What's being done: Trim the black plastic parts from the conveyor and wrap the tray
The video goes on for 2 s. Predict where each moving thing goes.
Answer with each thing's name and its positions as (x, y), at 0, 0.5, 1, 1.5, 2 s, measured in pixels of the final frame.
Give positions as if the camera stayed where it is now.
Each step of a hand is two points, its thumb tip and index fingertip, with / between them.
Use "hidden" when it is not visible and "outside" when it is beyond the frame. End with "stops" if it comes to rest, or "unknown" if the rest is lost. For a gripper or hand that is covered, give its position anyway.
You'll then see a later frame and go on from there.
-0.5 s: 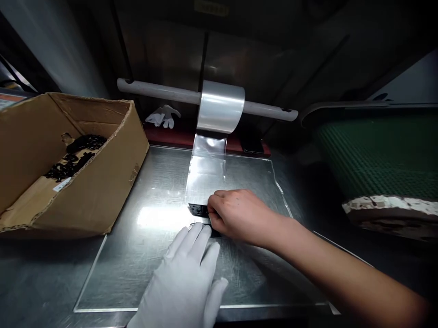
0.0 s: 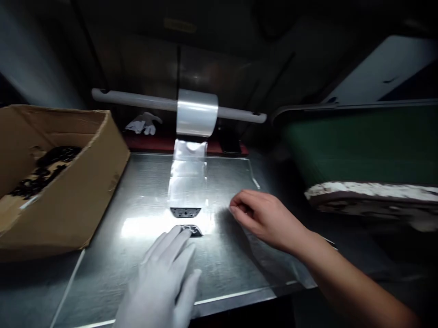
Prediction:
slim metal trimming knife: (330, 242) (321, 234) (184, 216) (231, 219) (327, 234)
left hand: (193, 269)/(196, 244) (172, 255)/(176, 228) (170, 220)/(170, 219) (172, 222)/(169, 219) (188, 238)/(196, 232)
right hand: (234, 210)/(235, 214) (313, 234)/(311, 231) (193, 214)/(191, 216) (242, 220)/(237, 221) (328, 238)/(321, 230)

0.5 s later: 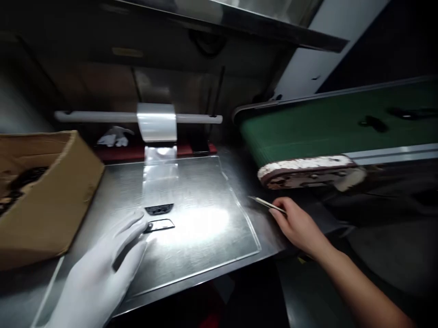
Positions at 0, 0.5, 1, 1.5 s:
slim metal trimming knife: (271, 206) (151, 209) (193, 206) (278, 206)
left hand: (141, 242)/(145, 220) (143, 216)/(144, 216) (145, 218)/(144, 216) (158, 228)/(168, 224)
right hand: (268, 208)/(269, 206) (164, 208)/(163, 210) (205, 206)/(203, 208) (281, 210)/(278, 205)

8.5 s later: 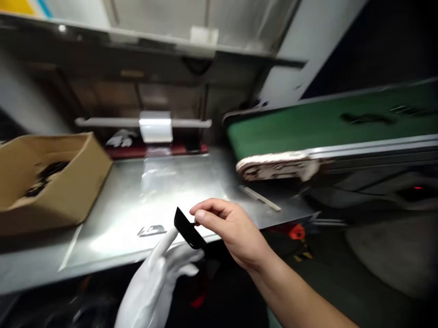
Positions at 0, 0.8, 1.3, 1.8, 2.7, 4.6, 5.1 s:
black trapezoid plastic part: (189, 230) (166, 294) (172, 295) (171, 297) (168, 288) hidden hidden
left hand: (160, 261)/(179, 235) (158, 291)/(174, 262) (161, 286)/(180, 259) (161, 292)/(183, 265) (160, 280)/(175, 308) unknown
right hand: (195, 210)/(192, 212) (171, 272)/(172, 278) (179, 278)/(178, 280) (181, 282)/(180, 292) (180, 284)/(176, 284) (101, 221)/(86, 222) (197, 207)/(193, 205)

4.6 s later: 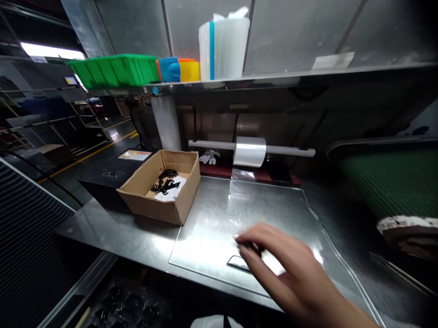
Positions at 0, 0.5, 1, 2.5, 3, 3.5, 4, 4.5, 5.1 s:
slim metal trimming knife: (405, 276) (405, 276) (413, 285) outside outside outside outside outside outside
right hand: (241, 247)/(232, 244) (332, 271)/(319, 263) (424, 293)/(410, 285) outside outside outside outside outside outside

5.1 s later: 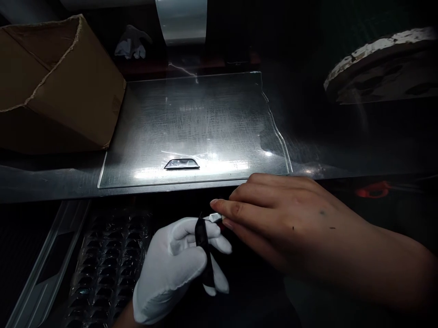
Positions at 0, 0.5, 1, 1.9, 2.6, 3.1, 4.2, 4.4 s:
black trapezoid plastic part: (204, 251) (206, 249) (199, 236) (198, 233) (193, 225) (186, 216) stops
slim metal trimming knife: (216, 218) (216, 215) (218, 217) (216, 229) (216, 227) (216, 227) (225, 231) (281, 180)
left hand: (209, 244)/(222, 241) (211, 242)/(222, 234) (203, 230)/(216, 206) (199, 224)/(211, 205) (192, 217)/(202, 202) (180, 212)/(184, 196) (188, 219)/(185, 202) (189, 220)/(190, 201)
right hand: (228, 223)/(218, 215) (229, 220)/(218, 208) (234, 226)/(227, 231) (232, 237)/(233, 247) (230, 237)/(234, 248) (229, 233)/(235, 244) (241, 238)/(230, 240) (288, 183)/(270, 176)

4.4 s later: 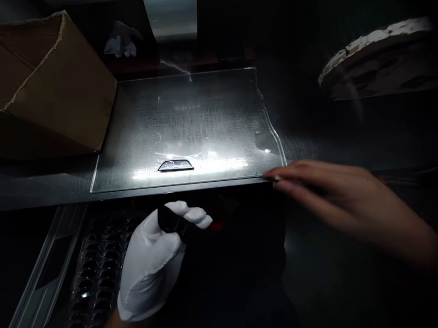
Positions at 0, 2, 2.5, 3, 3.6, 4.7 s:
black trapezoid plastic part: (177, 224) hidden hidden (287, 224) (246, 210) (175, 148)
slim metal trimming knife: (276, 179) hidden (341, 146) stops

